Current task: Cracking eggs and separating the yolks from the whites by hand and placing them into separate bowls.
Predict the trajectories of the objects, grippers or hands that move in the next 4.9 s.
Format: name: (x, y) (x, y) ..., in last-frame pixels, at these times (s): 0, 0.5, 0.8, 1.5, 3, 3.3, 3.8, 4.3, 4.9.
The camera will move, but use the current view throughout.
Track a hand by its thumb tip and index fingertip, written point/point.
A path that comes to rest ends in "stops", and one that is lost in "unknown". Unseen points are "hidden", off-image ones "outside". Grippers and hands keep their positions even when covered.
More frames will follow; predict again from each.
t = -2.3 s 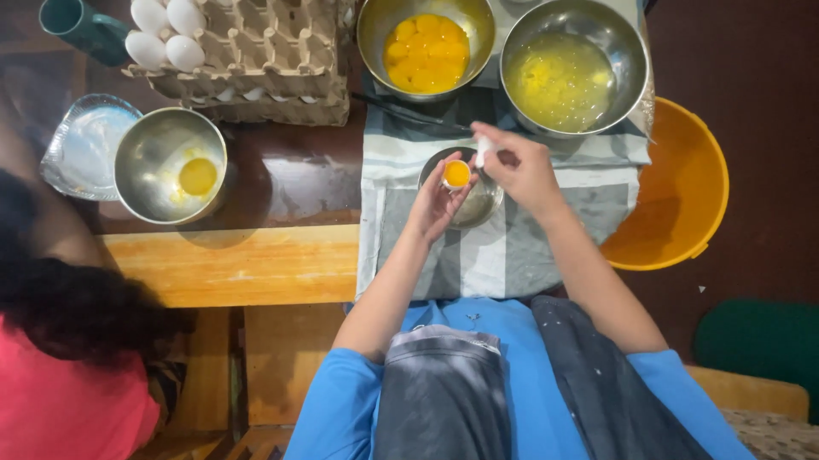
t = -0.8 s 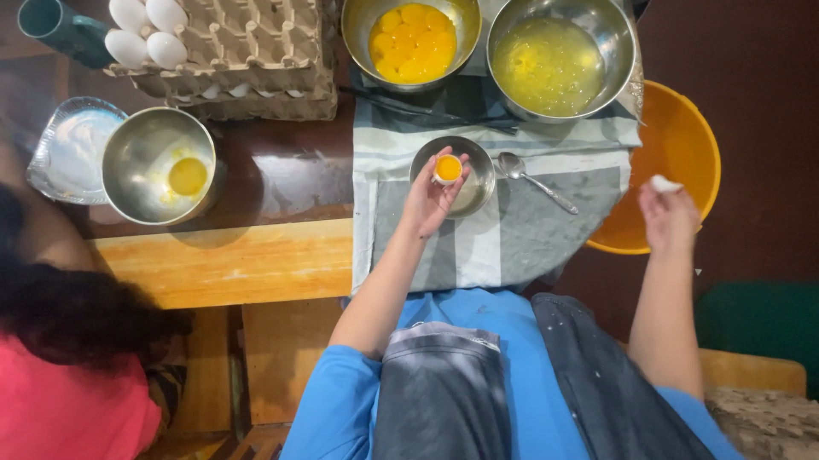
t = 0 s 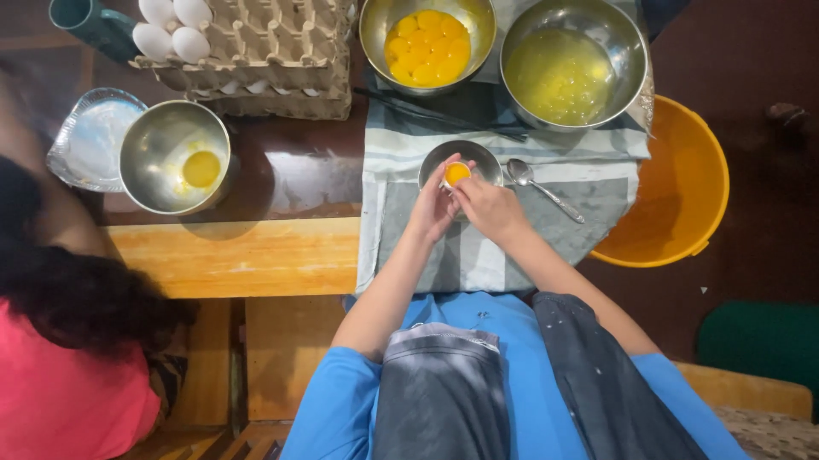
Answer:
large eggshell half: (454, 179) (456, 177) (447, 184) (478, 147) (489, 135) (488, 138) (460, 173) (463, 182) (529, 142)
egg yolk: (457, 172) (460, 171) (453, 172) (453, 178) (452, 182) (454, 182) (453, 192) (447, 180) (447, 171)
right hand: (455, 195)/(458, 188) (459, 191)/(458, 188) (460, 181)/(451, 180) (494, 152)/(496, 162) (507, 141)/(511, 155) (505, 143)/(507, 157) (474, 171)/(467, 174) (468, 199)/(465, 198) (541, 170)/(536, 164)

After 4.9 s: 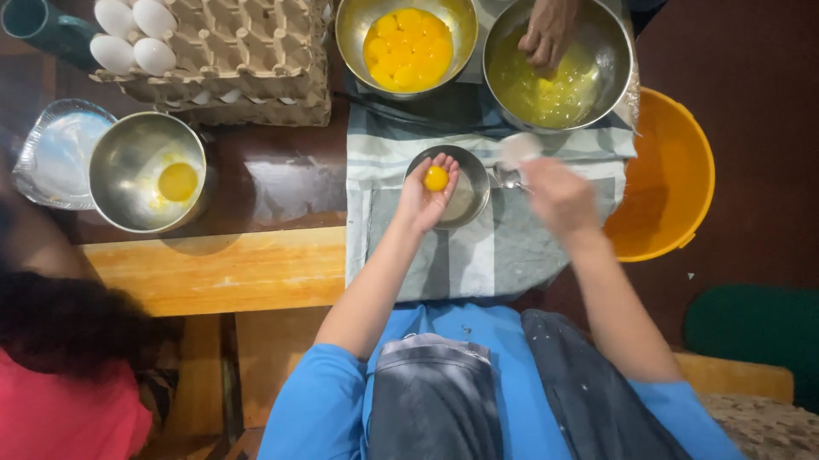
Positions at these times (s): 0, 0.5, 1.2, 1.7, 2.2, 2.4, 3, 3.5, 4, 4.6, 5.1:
large eggshell half: (518, 151) (666, 175) hidden hidden hidden hidden hidden hidden hidden hidden hidden
egg yolk: (435, 179) (436, 180) (442, 185) (446, 191) (450, 188) (455, 184) (465, 171) stops
left hand: (431, 160)/(445, 156) (435, 161)/(448, 161) (425, 160)/(452, 157) (407, 177)/(445, 156) (403, 181)/(442, 158) (398, 185)/(435, 161) (398, 170)/(433, 159) (426, 142)/(434, 159) (452, 194)/(436, 165) (411, 239)/(426, 206) (423, 212)/(415, 204)
right hand: (531, 179)/(526, 173) (668, 187)/(674, 175) (493, 158)/(459, 152) (481, 159)/(451, 151) (474, 165)/(448, 155) (473, 165)/(449, 154) (483, 158)/(460, 146) (487, 161)/(463, 149) stops

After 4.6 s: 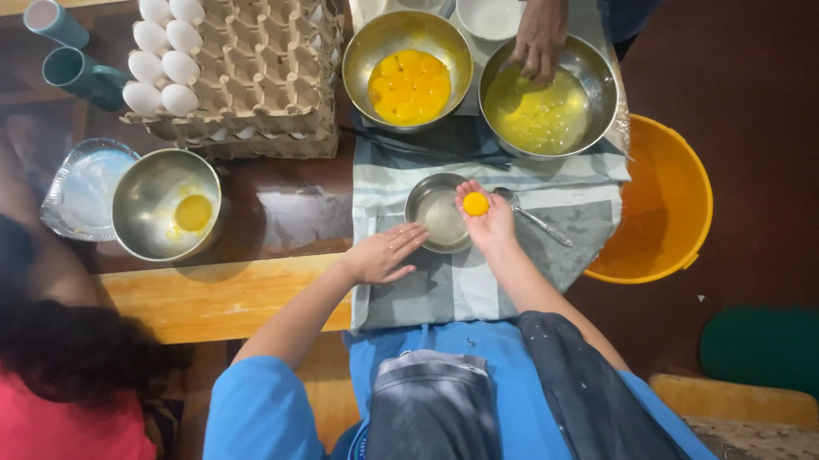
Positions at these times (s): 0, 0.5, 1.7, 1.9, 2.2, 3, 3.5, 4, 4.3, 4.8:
egg yolk: (475, 203) (472, 202) (467, 204) (460, 173) hidden hidden hidden hidden hidden hidden
left hand: (416, 268)/(430, 236) (426, 242)/(419, 235) (427, 221)/(429, 216) (432, 225)/(436, 220) (429, 220)/(435, 214) (427, 227)/(428, 218) (438, 249)/(442, 216) (399, 250)/(402, 230) (402, 202)/(425, 191) (399, 223)/(418, 215)
right hand: (491, 194)/(472, 180) (490, 193)/(470, 179) (467, 179)/(451, 186) (443, 158)/(438, 165) (417, 102)/(415, 101) (422, 157)/(427, 162) (465, 265)/(453, 228) (496, 241)/(485, 224) (501, 194)/(453, 198) (528, 171)/(519, 170)

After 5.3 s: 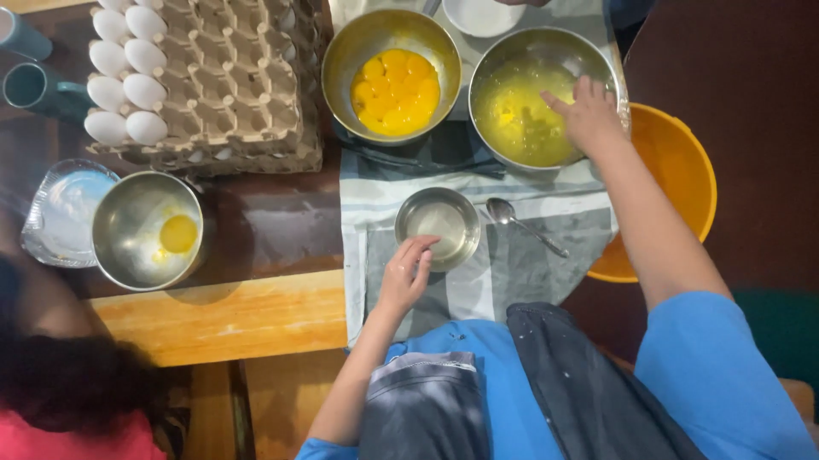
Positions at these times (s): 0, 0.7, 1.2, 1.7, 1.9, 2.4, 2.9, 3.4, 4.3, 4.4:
right hand: (590, 123)/(540, 91) (555, 115)/(534, 111) (556, 112)/(531, 108) (550, 111)/(532, 115) (555, 107)/(525, 107) (552, 117)/(534, 114) (557, 112)/(527, 105) stops

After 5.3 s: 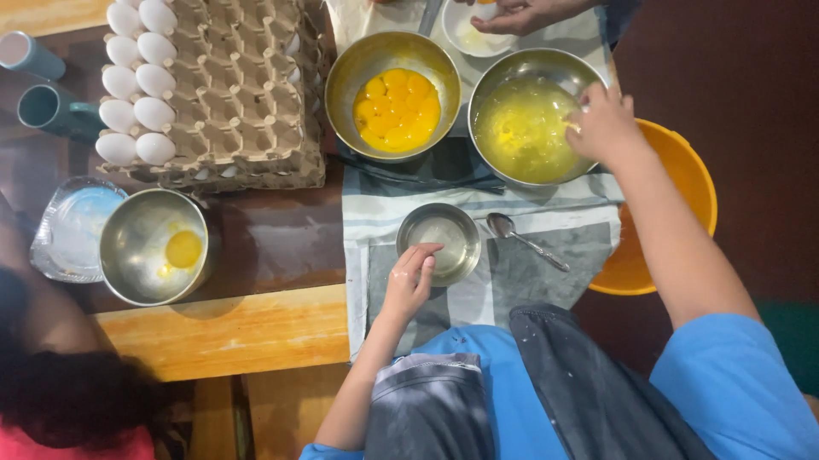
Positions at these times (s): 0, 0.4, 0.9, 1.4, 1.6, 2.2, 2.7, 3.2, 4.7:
small steel bowl: (438, 244) (438, 244) (438, 244) (434, 245) (433, 244) (518, 232) (721, 220) (742, 211) (616, 95)
whole white egg: (155, 148) (155, 148) (155, 148) (155, 148) (155, 148) (155, 148) (161, 141) (151, 145) (348, 296)
left hand: (430, 257)/(442, 248) (435, 259)/(446, 249) (448, 267)/(445, 245) (420, 310)/(421, 275) (395, 300)/(396, 273) (168, 135)/(132, 117) (187, 147)/(148, 126) (165, 143)/(145, 134) (335, 284)/(350, 275)
right hand: (567, 129)/(567, 120) (571, 181)/(573, 159) (517, 217)/(514, 202) (464, 250)/(462, 229) (466, 243)/(464, 227) (545, 245)/(549, 228) (747, 253)/(754, 231) (747, 233)/(772, 222) (660, 122)/(660, 80)

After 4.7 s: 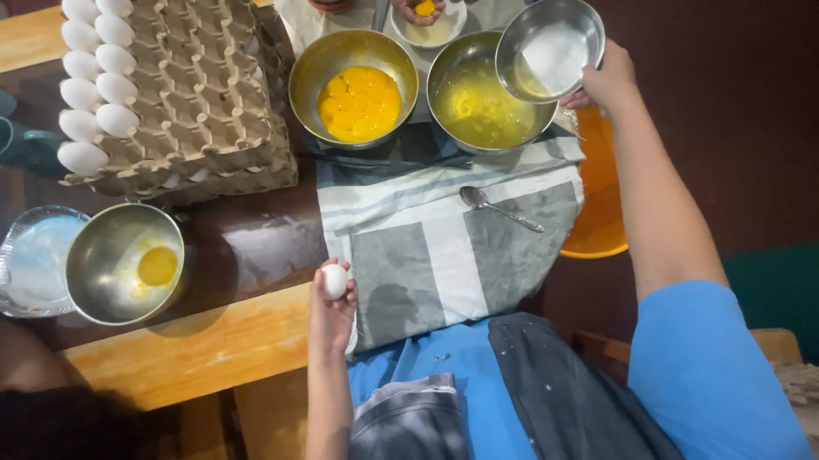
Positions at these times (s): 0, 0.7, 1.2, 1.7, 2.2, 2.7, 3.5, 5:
small steel bowl: (550, 49) (527, 51) (514, 34) (511, 25) (481, 79) (441, 170) (416, 223) (416, 223)
whole white egg: (334, 281) (323, 275) (330, 269) (342, 266) (366, 262) (359, 243) (398, 221) (408, 209)
metal spoon: (500, 210) (500, 210) (500, 210) (500, 210) (500, 210) (500, 210) (492, 209) (431, 229)
left hand: (319, 270)/(333, 262) (307, 265)/(322, 256) (316, 259)/(330, 250) (331, 255)/(343, 246) (354, 249)/(368, 240) (347, 248)/(351, 225) (394, 224)/(393, 203) (401, 211)/(406, 191)
right hand: (594, 75)/(587, 40) (574, 58)/(567, 5) (570, 42)/outside (576, 34)/outside (528, 77)/(497, 55) (472, 179)/(474, 170) (499, 217)/(504, 212) (451, 231)/(436, 225)

